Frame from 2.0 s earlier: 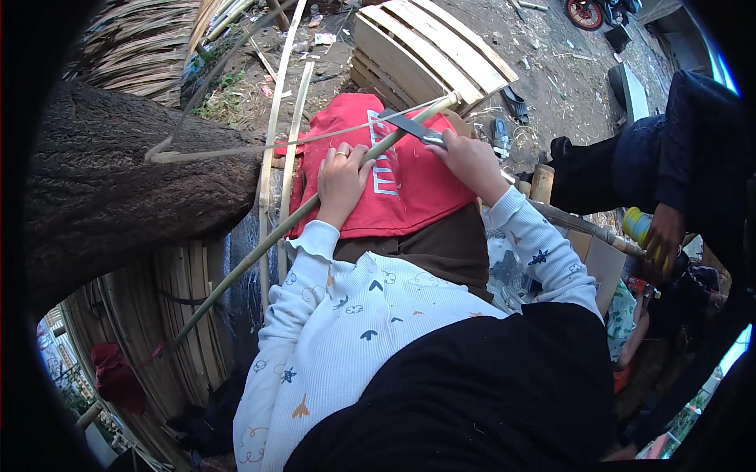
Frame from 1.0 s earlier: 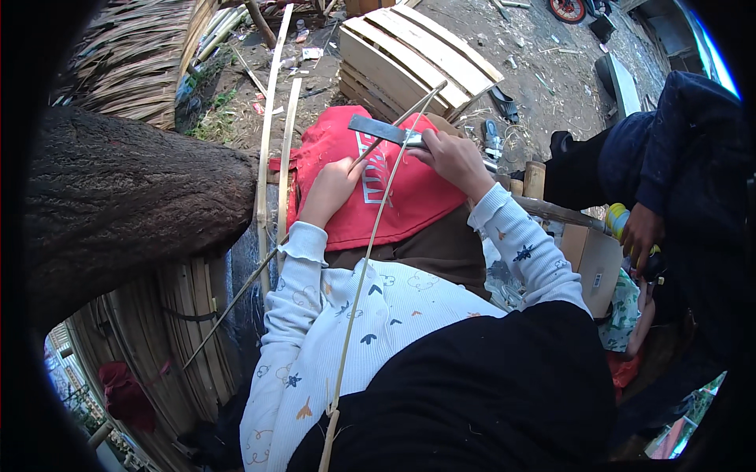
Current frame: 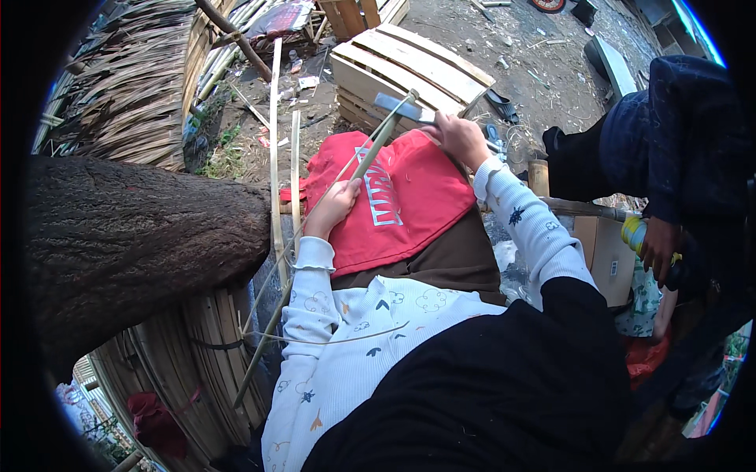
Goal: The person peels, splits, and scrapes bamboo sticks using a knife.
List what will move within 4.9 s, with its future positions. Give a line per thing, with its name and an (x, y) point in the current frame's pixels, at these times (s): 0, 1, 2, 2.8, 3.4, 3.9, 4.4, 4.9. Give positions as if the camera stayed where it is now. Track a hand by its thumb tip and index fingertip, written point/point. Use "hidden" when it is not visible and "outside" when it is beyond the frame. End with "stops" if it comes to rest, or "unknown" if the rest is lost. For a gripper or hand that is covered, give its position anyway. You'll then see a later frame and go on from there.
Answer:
steel knife with metal handle: (426, 116) (382, 133) (418, 113) (411, 159) (440, 168) (433, 129) (442, 119) (439, 149)
green split bamboo stick: (331, 212) (333, 211) (333, 210) (333, 251) (340, 243) stops
long thin bamboo shaving: (262, 289) (259, 282) (409, 17) (316, 327) (233, 254) (238, 276) (249, 288) (269, 286)
left hand: (363, 175)/(360, 191) (358, 172)/(356, 190) (359, 171)/(356, 189) (363, 240)/(333, 199) (255, 192)/(290, 210) (291, 216)/(319, 236) (301, 218)/(331, 236) (329, 211)/(346, 228)
right hand: (422, 126)/(442, 122) (383, 142)/(405, 132) (418, 100)/(419, 122) (407, 163)/(416, 180) (436, 178)/(445, 189) (430, 128)/(436, 145) (450, 112)/(437, 134) (438, 143)/(436, 160)

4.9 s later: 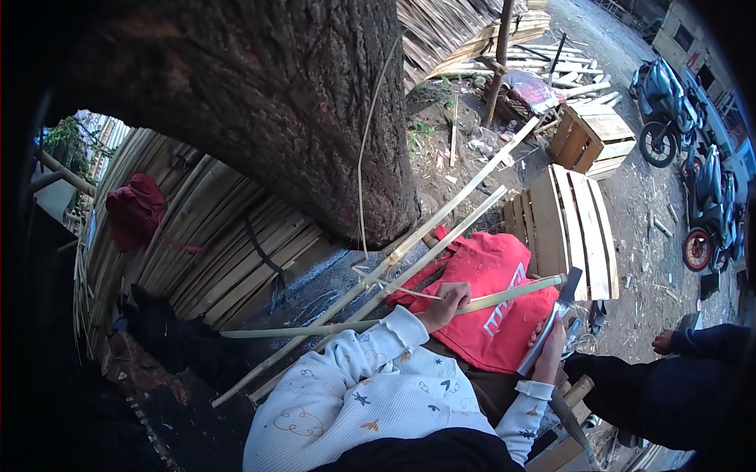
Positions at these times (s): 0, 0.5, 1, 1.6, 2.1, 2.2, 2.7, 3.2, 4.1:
steel knife with metal handle: (555, 316) (543, 314) (676, 382) (618, 350) (520, 327) (518, 325) (559, 311) (540, 315) (546, 301)
long thin bamboo shaving: (364, 274) (335, 250) (319, 224) (338, 243) (407, 236) (392, 244) (400, 196) (393, 188) (404, 207)
left hand: (465, 283)/(458, 303) (452, 277)/(447, 299) (448, 266)/(440, 286) (454, 254)/(451, 273) (496, 265)/(494, 287) (489, 270)/(484, 292) (466, 250)/(461, 285) (453, 238)/(450, 272) (481, 264)/(470, 298)
right hand: (559, 312)/(546, 321) (542, 312)/(535, 319) (682, 385)/(673, 369) (618, 349)/(603, 352) (524, 346)/(538, 330) (530, 343)/(545, 328) (550, 324)/(566, 325) (538, 322)/(531, 340) (539, 314)/(553, 317)

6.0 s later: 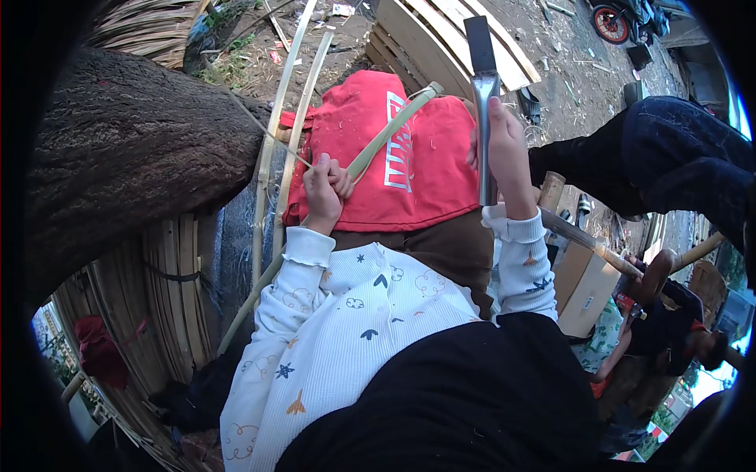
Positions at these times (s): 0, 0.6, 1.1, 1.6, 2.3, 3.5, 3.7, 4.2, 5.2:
steel knife with metal handle: (486, 97) (469, 109) (482, 104) (451, 120) (434, 115) (465, 134) (465, 134) (464, 136) (471, 138)
green split bamboo stick: (351, 173) (353, 171) (356, 167) (355, 166) (356, 166) (319, 201) stops
long thin bamboo shaving: (272, 135) (272, 131) (285, 131) (282, 131) (286, 129) (181, 88) hidden hidden hidden
left hand: (320, 152)/(323, 185) (327, 153)/(331, 186) (331, 153)/(335, 186) (332, 153)/(337, 185) (334, 152)/(338, 183) outside/(279, 11) outside/(267, 16) (316, 12)/(317, 26) (221, 283)/(226, 276)
right hand: (483, 107)/(474, 135) (474, 105)/(463, 138) (476, 104)/(461, 134) (468, 110)/(453, 142) (445, 112)/(440, 144) (477, 133)/(455, 150) (477, 133)/(455, 150) (476, 132)/(454, 150) (478, 128)/(458, 141)

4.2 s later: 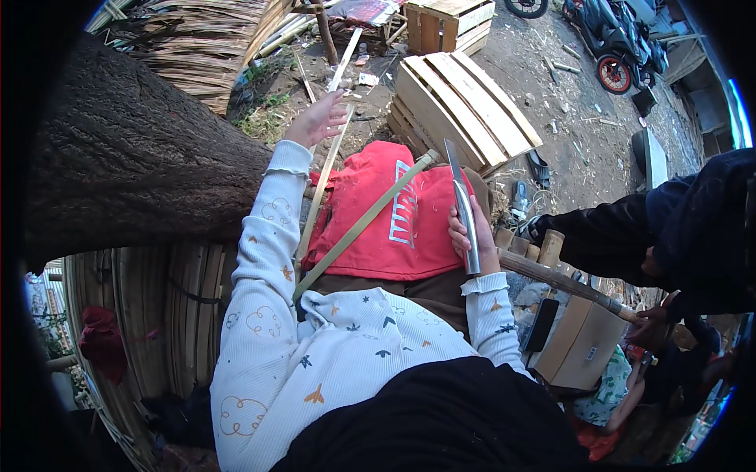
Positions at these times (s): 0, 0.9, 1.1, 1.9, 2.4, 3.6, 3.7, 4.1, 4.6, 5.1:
steel knife with metal handle: (463, 199) (469, 201) (472, 198) (472, 197) (470, 197) (457, 207) (454, 205) (427, 207) (432, 209) (434, 206)
green split bamboo stick: (339, 248) (339, 248) (339, 248) (339, 265) (338, 252) (280, 263) (287, 246) (303, 239) (285, 181) (413, 130)
left hand: (340, 86)/(342, 98) (239, 308)/(245, 304) (229, 308)/(238, 320) (249, 342)/(225, 353) (235, 349)/(226, 360) (275, 264)/(254, 287) (295, 256)/(288, 262) (332, 246)/(338, 240) (305, 188)/(315, 170) (408, 147)/(406, 166)
right hand: (475, 196)/(454, 213) (476, 192)/(458, 204) (479, 193)/(460, 203) (480, 191)/(459, 202) (478, 191)/(458, 203) (472, 249)/(466, 241) (455, 212)/(452, 212) (420, 227)/(428, 232) (424, 223)/(430, 230) (428, 218)/(432, 227)

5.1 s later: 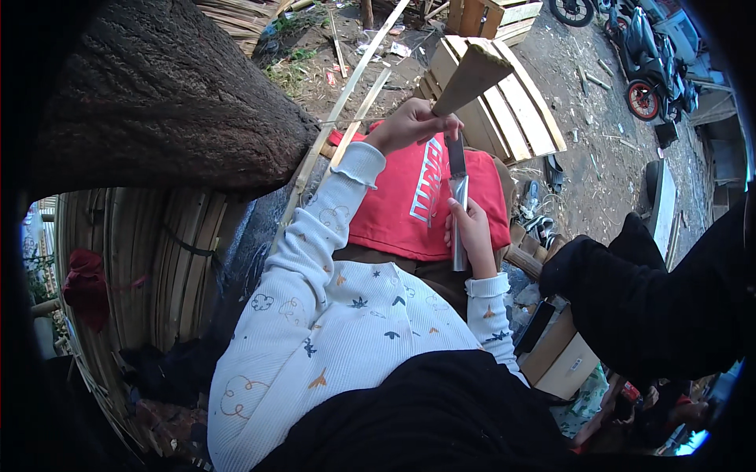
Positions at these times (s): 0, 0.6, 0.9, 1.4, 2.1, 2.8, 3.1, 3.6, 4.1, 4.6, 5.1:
steel knife with metal handle: (458, 189) (462, 191) (465, 192) (466, 193) (446, 195) (435, 187) (421, 199) (427, 196) (432, 187) stops
green split bamboo stick: (443, 109) (457, 85) (479, 69) (461, 139) (477, 137) (422, 163) (429, 157) (428, 158) (419, 164) (426, 161) (434, 147)
left hand: (451, 124)/(443, 142) (465, 92)/(448, 125) (499, 61)/(478, 90) (469, 150)/(449, 170) (456, 165)/(434, 126) (326, 244)/(344, 180) (340, 239)/(360, 175) (329, 195)/(347, 202) (321, 206)/(338, 209) (326, 201)/(343, 205) (309, 177)/(362, 177)
right hand: (450, 199)/(451, 210) (456, 199)/(455, 208) (459, 199)/(456, 208) (461, 200)/(456, 209) (440, 219)/(455, 221) (432, 207)/(443, 203) (418, 226)/(427, 206) (435, 193)/(419, 221) (430, 185)/(420, 207) (426, 184)/(425, 204) (425, 191)/(417, 211)

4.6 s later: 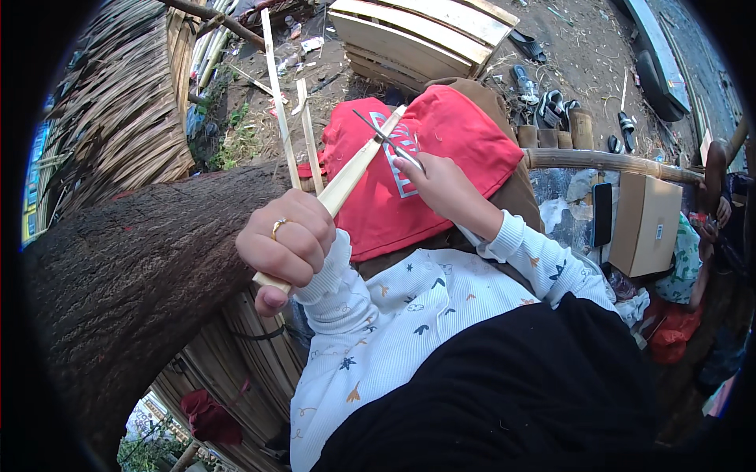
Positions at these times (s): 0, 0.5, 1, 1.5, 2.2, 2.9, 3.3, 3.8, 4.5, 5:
steel knife with metal handle: (402, 153) (403, 159) (395, 161) (380, 173) (381, 163) (391, 155) (429, 156) (438, 146) (443, 146) (444, 145)
green split bamboo stick: (345, 181) (337, 165) (341, 156) (334, 169) (341, 181) (314, 187) (337, 210) (352, 191) (340, 196) (352, 182)
left hand: (275, 304)/(304, 279) (243, 305)/(295, 251) (222, 304)/(283, 247) (237, 315)/(280, 276) (262, 287)/(282, 264) (289, 284)/(314, 266) (352, 248)/(367, 231) (384, 199)/(367, 208) (369, 233)/(370, 213) (392, 206)/(367, 207)
right hand: (399, 161)/(415, 176) (403, 168)/(413, 187) (395, 174)/(413, 184) (380, 179)/(403, 189) (387, 179)/(409, 185) (388, 162)/(406, 182) (418, 135)/(414, 156) (425, 120)/(422, 141) (430, 121)/(425, 135) (429, 124)/(423, 134)

